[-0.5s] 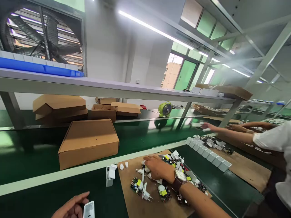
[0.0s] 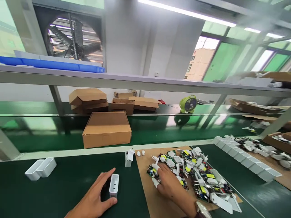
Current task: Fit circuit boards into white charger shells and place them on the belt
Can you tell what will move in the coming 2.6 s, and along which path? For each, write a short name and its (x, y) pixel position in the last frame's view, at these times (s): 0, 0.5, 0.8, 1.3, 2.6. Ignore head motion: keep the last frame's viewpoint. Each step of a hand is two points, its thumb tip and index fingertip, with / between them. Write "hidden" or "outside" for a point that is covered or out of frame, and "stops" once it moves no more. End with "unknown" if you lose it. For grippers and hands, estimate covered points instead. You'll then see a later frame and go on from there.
circuit board with yellow transformer and white cap: (153, 172) (133, 185) (122, 185) (121, 184) (119, 181)
left hand: (112, 198)/(112, 170) (111, 195)/(112, 168) (111, 194)/(113, 166) stops
right hand: (162, 184)/(155, 175) (139, 195)/(132, 176) (135, 198)/(124, 177) (134, 198)/(125, 187) (132, 195)/(122, 186)

